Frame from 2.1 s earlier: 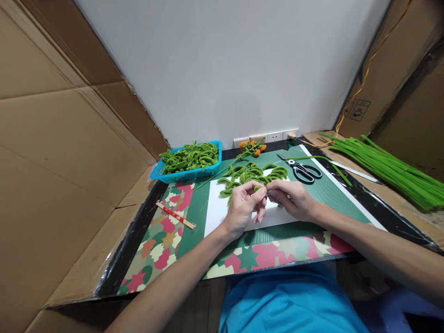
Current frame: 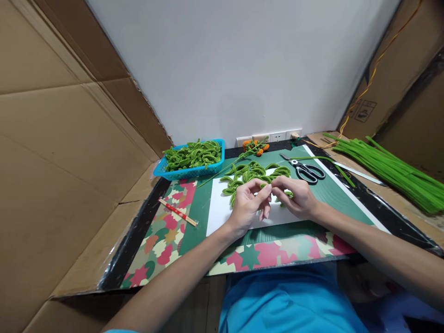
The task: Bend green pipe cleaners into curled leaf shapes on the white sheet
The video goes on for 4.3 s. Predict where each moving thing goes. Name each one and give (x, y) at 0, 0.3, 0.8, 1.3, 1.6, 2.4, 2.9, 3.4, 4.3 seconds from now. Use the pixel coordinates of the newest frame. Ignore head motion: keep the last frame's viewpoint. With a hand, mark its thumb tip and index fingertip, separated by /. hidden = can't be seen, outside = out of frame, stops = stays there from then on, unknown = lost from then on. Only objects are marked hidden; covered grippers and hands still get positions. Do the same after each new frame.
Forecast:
short curved green pipe cleaner piece: (269, 187) (266, 190) (271, 190) (266, 190) (266, 191) (268, 189) (269, 190) (269, 192) (270, 200)
left hand: (273, 185)/(269, 192) (272, 186)/(270, 193) (273, 190)/(273, 197) (268, 195)/(271, 201) (266, 197)/(268, 205) (268, 192)/(268, 198) (271, 193)/(269, 204) (272, 195)/(267, 210) (269, 201)/(270, 202)
right hand: (275, 189)/(273, 194) (277, 185)/(278, 192) (276, 188)/(276, 195) (267, 189)/(275, 197) (265, 194)/(273, 197) (270, 192)/(274, 197) (273, 190)/(272, 195) (273, 190)/(274, 196) (287, 174)/(285, 180)

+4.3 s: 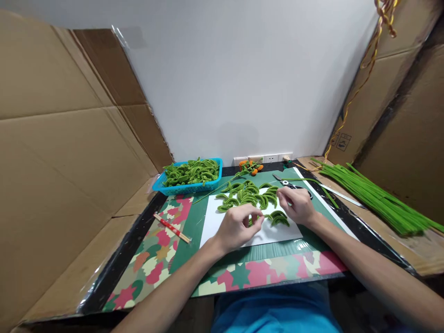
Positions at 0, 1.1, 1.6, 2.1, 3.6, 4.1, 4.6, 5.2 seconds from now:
short curved green pipe cleaner piece: (264, 217) (277, 233) stops
long green pipe cleaner: hidden (313, 179) (315, 170) (295, 175) (268, 186) stops
left hand: (263, 219)/(264, 220) (270, 237)/(271, 238) (262, 218)/(265, 220) (267, 212)/(262, 198) (245, 193)/(243, 191) (244, 193)/(240, 190) (243, 192)/(240, 191) (243, 192)/(239, 193)
right hand: (279, 194)/(277, 200) (313, 178)/(309, 174) (316, 170)/(312, 171) (292, 170)/(289, 165) (277, 190)/(272, 185) (278, 189)/(273, 187) (277, 192)/(272, 190) (274, 196)/(268, 182)

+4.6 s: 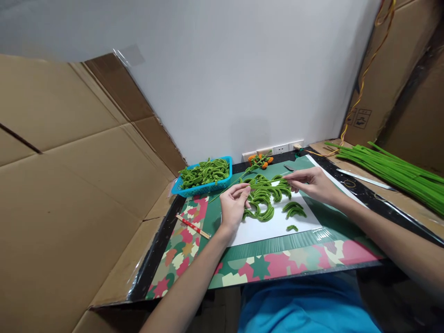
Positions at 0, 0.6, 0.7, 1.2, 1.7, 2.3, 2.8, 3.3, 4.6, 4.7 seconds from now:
long green pipe cleaner: (274, 179) (274, 177) (273, 178) (274, 179) (271, 181) (270, 182) (269, 183) (266, 186) (262, 188) (261, 187)
left hand: (252, 186)/(250, 185) (252, 186)/(249, 187) (253, 187)/(250, 188) (256, 188)/(254, 191) (251, 185)/(251, 188) (251, 185)/(249, 189) (250, 184)/(249, 188) (249, 183)/(247, 189) (245, 180)/(244, 186) (244, 179)/(243, 185)
right hand: (288, 182)/(282, 181) (284, 187)/(277, 173) (285, 185)/(277, 171) (285, 184)/(278, 171) (286, 185)/(286, 185) (287, 185)/(284, 188) (286, 186)/(285, 187) (285, 188)/(286, 190) (287, 193)/(285, 199) (286, 193)/(285, 199)

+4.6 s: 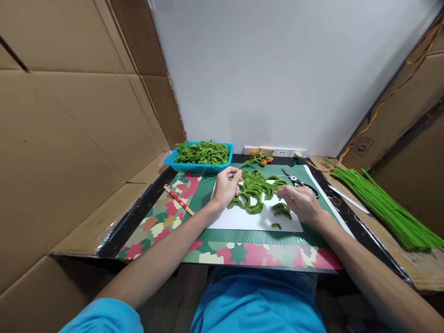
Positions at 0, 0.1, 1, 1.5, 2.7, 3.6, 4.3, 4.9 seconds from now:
long green pipe cleaner: (258, 181) (258, 181) (254, 181) (251, 180) (252, 171) (260, 169) stops
left hand: (244, 169)/(240, 175) (244, 168)/(240, 174) (239, 166)/(237, 173) (252, 175)/(251, 180) (258, 183)/(251, 183) (260, 185)/(255, 184) (257, 181)/(253, 180) (252, 174)/(249, 177)
right hand: (281, 192)/(277, 198) (280, 193)/(277, 198) (274, 194)/(272, 198) (265, 199)/(262, 199) (260, 194)/(256, 192) (261, 192)/(257, 190) (266, 185)/(258, 176) (277, 174)/(274, 169)

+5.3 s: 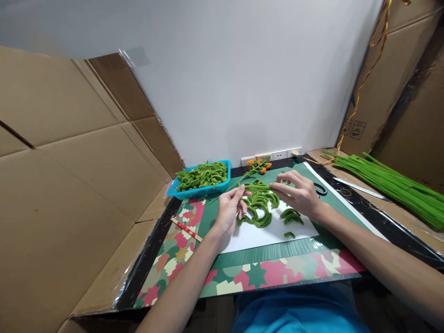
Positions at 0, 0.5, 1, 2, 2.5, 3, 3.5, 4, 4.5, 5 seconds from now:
left hand: (247, 185)/(249, 194) (246, 185)/(251, 193) (255, 191)/(257, 196) (256, 192)/(257, 190) (254, 189)/(252, 195) (259, 194)/(258, 206) (254, 190)/(255, 194) (259, 192)/(258, 194) (263, 195)/(260, 197) (257, 193)/(254, 199)
right hand: (276, 188)/(269, 188) (272, 191)/(272, 192) (274, 182)/(274, 185) (269, 193)/(265, 196) (268, 194)/(263, 194) (266, 195)/(266, 191) (266, 193)/(267, 197) (265, 194)/(268, 201) (264, 195)/(269, 203) (267, 197)/(265, 202)

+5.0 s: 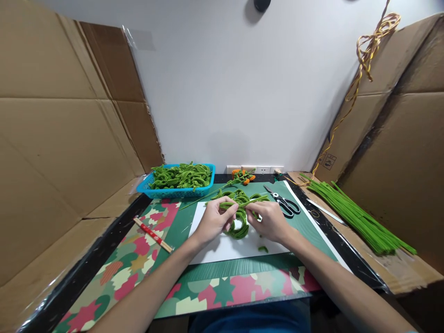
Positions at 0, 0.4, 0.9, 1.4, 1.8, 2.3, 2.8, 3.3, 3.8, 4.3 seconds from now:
left hand: (241, 204)/(236, 210) (242, 206)/(236, 213) (247, 212)/(241, 214) (250, 214)/(242, 218) (247, 209)/(241, 214) (245, 209)/(241, 212) (248, 211)/(243, 213) (247, 212)/(244, 214) (246, 220)/(249, 219) (246, 208)/(242, 210)

